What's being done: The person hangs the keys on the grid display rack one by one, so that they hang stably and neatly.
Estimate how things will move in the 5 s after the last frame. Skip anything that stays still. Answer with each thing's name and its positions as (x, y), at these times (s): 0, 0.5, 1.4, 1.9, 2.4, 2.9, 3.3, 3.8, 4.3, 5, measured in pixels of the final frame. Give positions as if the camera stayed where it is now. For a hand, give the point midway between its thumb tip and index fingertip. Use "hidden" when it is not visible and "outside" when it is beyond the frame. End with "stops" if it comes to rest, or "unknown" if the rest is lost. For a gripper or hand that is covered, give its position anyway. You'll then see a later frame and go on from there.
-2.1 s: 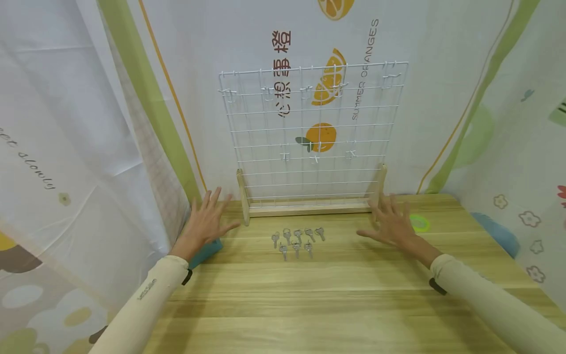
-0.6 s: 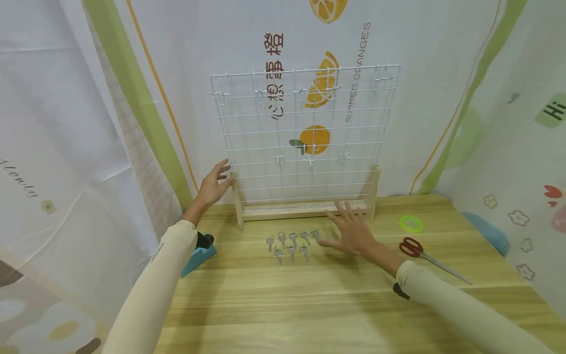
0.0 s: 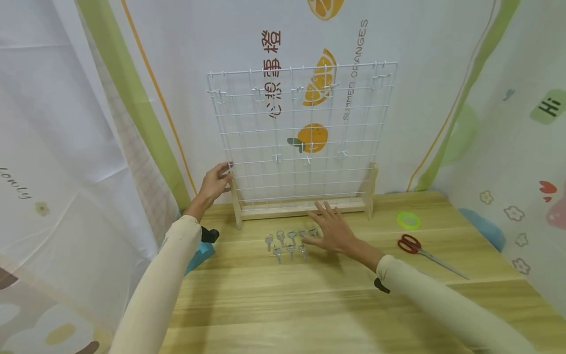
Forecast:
silver key with ring: (269, 241) (269, 241) (269, 241) (269, 241) (267, 241) (267, 243) (264, 242) (253, 230) (249, 216) (234, 187)
right hand: (305, 227) (293, 225) (275, 226) (268, 232) (268, 239) (265, 238) (261, 237) (253, 225) (246, 210) (232, 177)

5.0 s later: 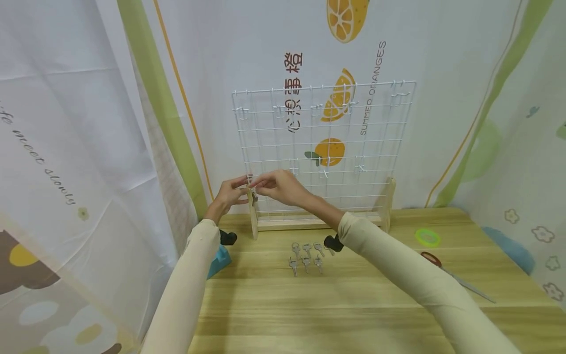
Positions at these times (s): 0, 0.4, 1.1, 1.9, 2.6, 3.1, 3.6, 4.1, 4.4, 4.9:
silver key with ring: (255, 198) (250, 172) (239, 127) (238, 123) stops
right hand: (253, 188) (247, 161) (237, 115) (235, 110) (240, 108) (252, 121) (268, 138) (282, 161) (288, 170) (295, 185)

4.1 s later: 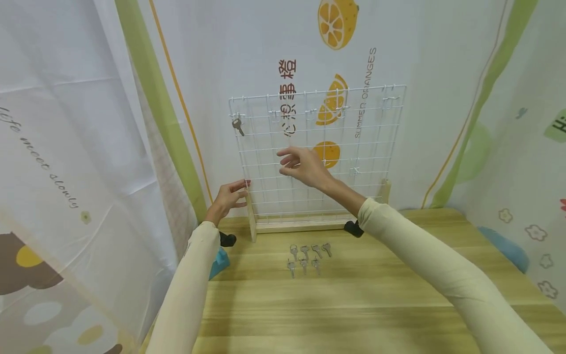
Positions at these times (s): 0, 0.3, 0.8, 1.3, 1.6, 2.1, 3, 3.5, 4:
right hand: (277, 163) (283, 172) (291, 187) (296, 203) (298, 211) (297, 224) (292, 241) (292, 246) (292, 248)

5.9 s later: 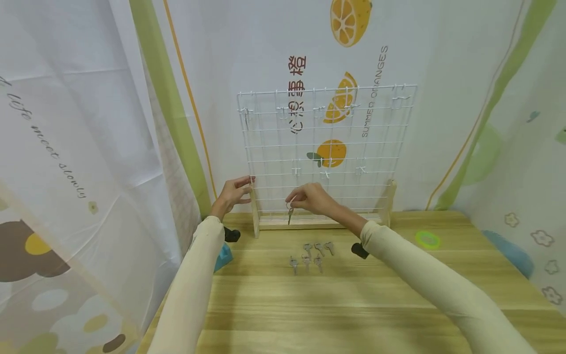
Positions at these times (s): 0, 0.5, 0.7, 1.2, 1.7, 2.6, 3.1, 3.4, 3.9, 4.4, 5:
silver key with ring: (290, 213) (284, 193) (282, 182) (282, 157) (282, 133) (284, 123) stops
right hand: (288, 204) (282, 182) (281, 171) (280, 145) (280, 120) (283, 108) (284, 109) (287, 113) (298, 130) (304, 149) (308, 171)

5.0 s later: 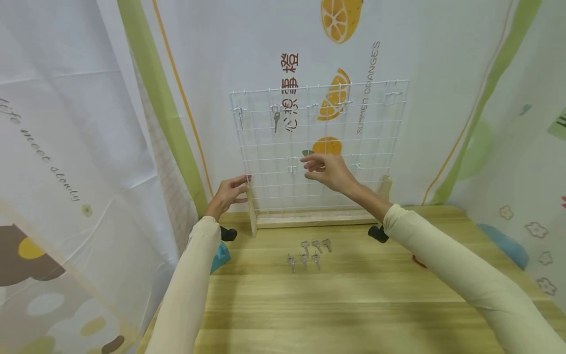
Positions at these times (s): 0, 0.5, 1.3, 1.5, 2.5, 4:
right hand: (303, 169) (306, 184) (308, 211) (309, 216) (306, 236) (306, 232)

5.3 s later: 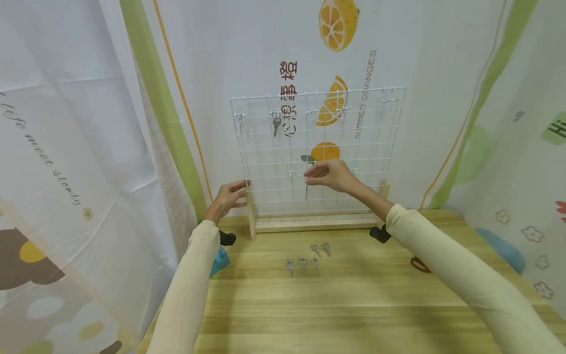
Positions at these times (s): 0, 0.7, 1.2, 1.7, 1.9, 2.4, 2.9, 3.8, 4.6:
silver key with ring: (306, 190) (309, 158) (313, 129) (314, 127) (313, 126) stops
right hand: (307, 181) (309, 144) (313, 114) (314, 111) (313, 112) (312, 111) (322, 126) (328, 199) (323, 227)

